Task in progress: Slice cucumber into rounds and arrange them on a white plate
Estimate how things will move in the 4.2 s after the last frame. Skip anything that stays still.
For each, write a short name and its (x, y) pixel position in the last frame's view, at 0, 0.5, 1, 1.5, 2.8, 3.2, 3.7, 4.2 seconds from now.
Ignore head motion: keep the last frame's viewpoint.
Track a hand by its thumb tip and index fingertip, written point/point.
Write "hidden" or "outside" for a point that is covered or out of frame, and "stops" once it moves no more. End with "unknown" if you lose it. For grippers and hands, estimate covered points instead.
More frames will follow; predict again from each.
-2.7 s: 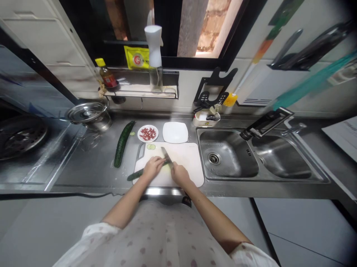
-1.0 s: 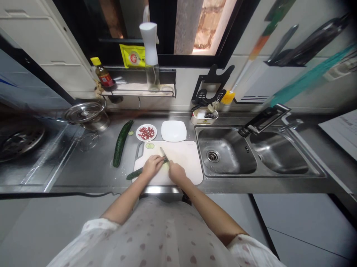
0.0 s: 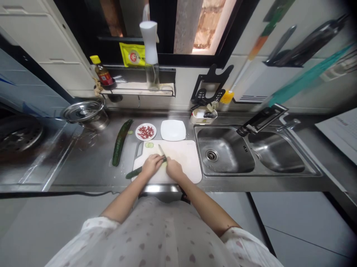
right hand: (170, 164)/(167, 161) (173, 170)/(170, 166) (170, 166)/(167, 162) stops

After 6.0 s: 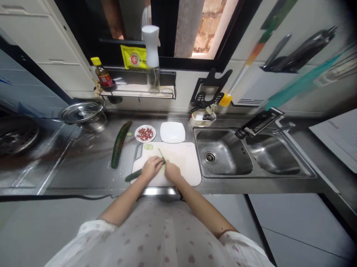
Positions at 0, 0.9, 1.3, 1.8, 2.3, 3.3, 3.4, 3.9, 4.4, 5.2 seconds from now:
kitchen knife with black handle: (164, 159) (170, 169) (172, 172) (174, 167) (173, 165) (178, 169) (178, 169) (178, 167) (180, 165) (179, 158)
thin round cucumber slice: hidden hidden hidden (168, 161) (163, 162) (164, 158) (159, 154) (153, 147) stops
left hand: (162, 163)/(164, 160) (162, 162)/(164, 160) (162, 162)/(163, 159) (161, 162)/(161, 159) (154, 156)/(156, 154) (160, 157)/(160, 158) (157, 154)/(156, 154) (150, 147)/(151, 146) (150, 148)/(152, 147) (160, 160)/(161, 158)
right hand: (168, 167)/(165, 163) (174, 178)/(172, 174) (178, 181)/(176, 177) (181, 175)/(178, 172) (181, 171)/(178, 167) (186, 172)/(181, 166) (187, 172)/(182, 166) (187, 171)/(183, 164) (188, 170)/(185, 163) (181, 164)/(179, 166)

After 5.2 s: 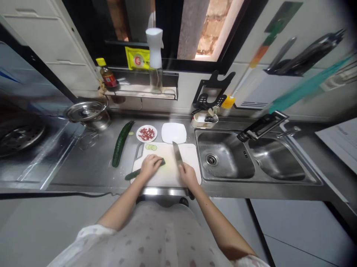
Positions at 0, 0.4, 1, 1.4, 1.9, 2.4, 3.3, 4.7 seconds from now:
kitchen knife with black handle: (179, 159) (172, 161) (168, 161) (168, 161) (167, 161) (167, 163) stops
right hand: (181, 165)/(179, 167) (174, 166)/(174, 169) (172, 167)/(172, 167) (171, 166)/(171, 167) (172, 168)/(170, 166) (173, 172)/(170, 168) (175, 177)/(172, 173) (172, 173)/(169, 169)

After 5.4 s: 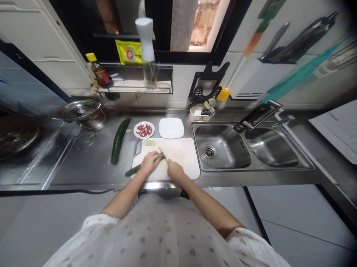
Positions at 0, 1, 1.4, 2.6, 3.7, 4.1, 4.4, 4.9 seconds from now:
kitchen knife with black handle: (166, 159) (165, 157) (168, 162) (165, 159) (168, 162) (170, 161) (173, 162) (174, 162)
right hand: (171, 167)/(168, 163) (170, 166)/(167, 162) (172, 170)/(169, 167) (170, 168)/(167, 163) (172, 170)/(170, 167) (177, 170)/(174, 167) (181, 169)/(178, 166) (181, 168)/(179, 162)

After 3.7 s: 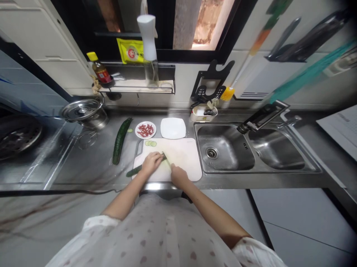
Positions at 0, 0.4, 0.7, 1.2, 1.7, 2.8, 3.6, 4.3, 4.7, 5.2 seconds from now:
kitchen knife with black handle: (169, 163) (172, 162) (174, 163) (176, 163) (175, 164) (178, 163) (182, 159) (175, 159) (170, 158) (168, 159)
thin round cucumber slice: hidden (170, 159) (170, 160) (168, 158) (167, 155) (157, 144) stops
left hand: (162, 158)/(164, 157) (162, 158)/(164, 157) (159, 157)/(161, 154) (165, 158)/(164, 153) (164, 154)/(163, 153) (154, 143)/(154, 142) (152, 146)/(153, 144) (162, 158)/(163, 157) stops
right hand: (174, 171)/(171, 169) (178, 171)/(176, 168) (183, 171)/(180, 168) (183, 169)/(180, 163) (182, 169)/(179, 163) (186, 169)/(183, 163) (188, 166)/(185, 164) (177, 164)/(177, 165) (174, 164)/(173, 164) (173, 165)/(172, 165)

